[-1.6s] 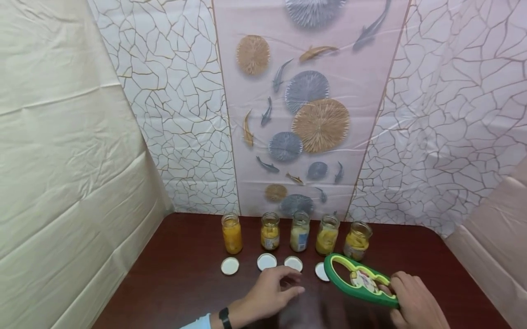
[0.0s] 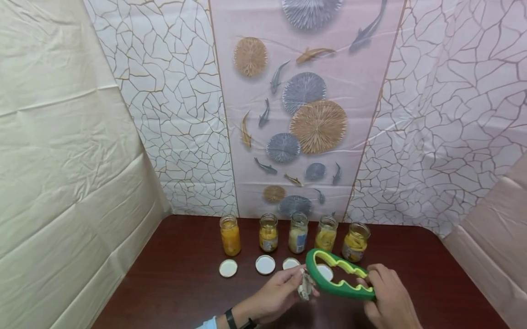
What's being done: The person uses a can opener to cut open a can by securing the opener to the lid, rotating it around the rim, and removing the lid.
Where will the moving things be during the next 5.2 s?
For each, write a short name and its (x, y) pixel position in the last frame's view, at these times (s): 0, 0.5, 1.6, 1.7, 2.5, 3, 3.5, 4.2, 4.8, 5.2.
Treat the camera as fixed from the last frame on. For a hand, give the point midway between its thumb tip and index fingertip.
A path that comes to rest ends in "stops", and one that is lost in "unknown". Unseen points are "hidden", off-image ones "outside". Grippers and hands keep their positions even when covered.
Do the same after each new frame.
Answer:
green and yellow jar opener: (340, 275) (355, 267) (367, 267) (371, 266) (387, 265) (384, 262) (390, 262) (409, 249) (409, 254) (408, 255)
round metal jar lid with white inside: (306, 286) (303, 284) (353, 308) (355, 303) (359, 279) (355, 279) stops
left hand: (316, 269) (315, 273) (361, 308) (361, 305) (367, 281) (361, 283) (301, 291) (287, 285) (282, 282) (280, 283)
right hand: (366, 282) (380, 277) (394, 280) (398, 279) (418, 285) (415, 283) (420, 287) (432, 276) (427, 269) (424, 271)

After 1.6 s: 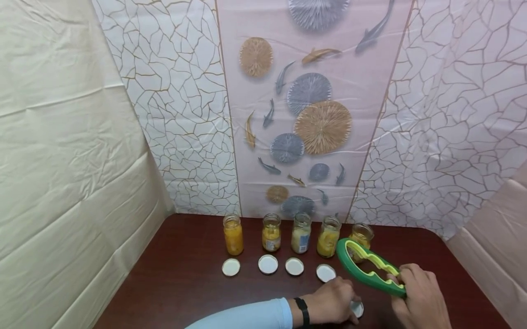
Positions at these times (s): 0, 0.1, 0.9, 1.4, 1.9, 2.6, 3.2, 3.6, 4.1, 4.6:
green and yellow jar opener: (371, 268) (375, 268) (391, 266) (387, 264) (394, 264) (412, 251) (412, 255) (411, 257) (409, 254) hidden
round metal jar lid with white inside: (357, 309) (358, 304) (362, 280) (358, 280) stops
left hand: (364, 309) (364, 306) (370, 282) (364, 284) (304, 291) (290, 285) (285, 282) (283, 283) (280, 287) unknown
right hand: (398, 281) (402, 281) (421, 287) (419, 285) (424, 289) (435, 278) (431, 271) (428, 273) (423, 273) unknown

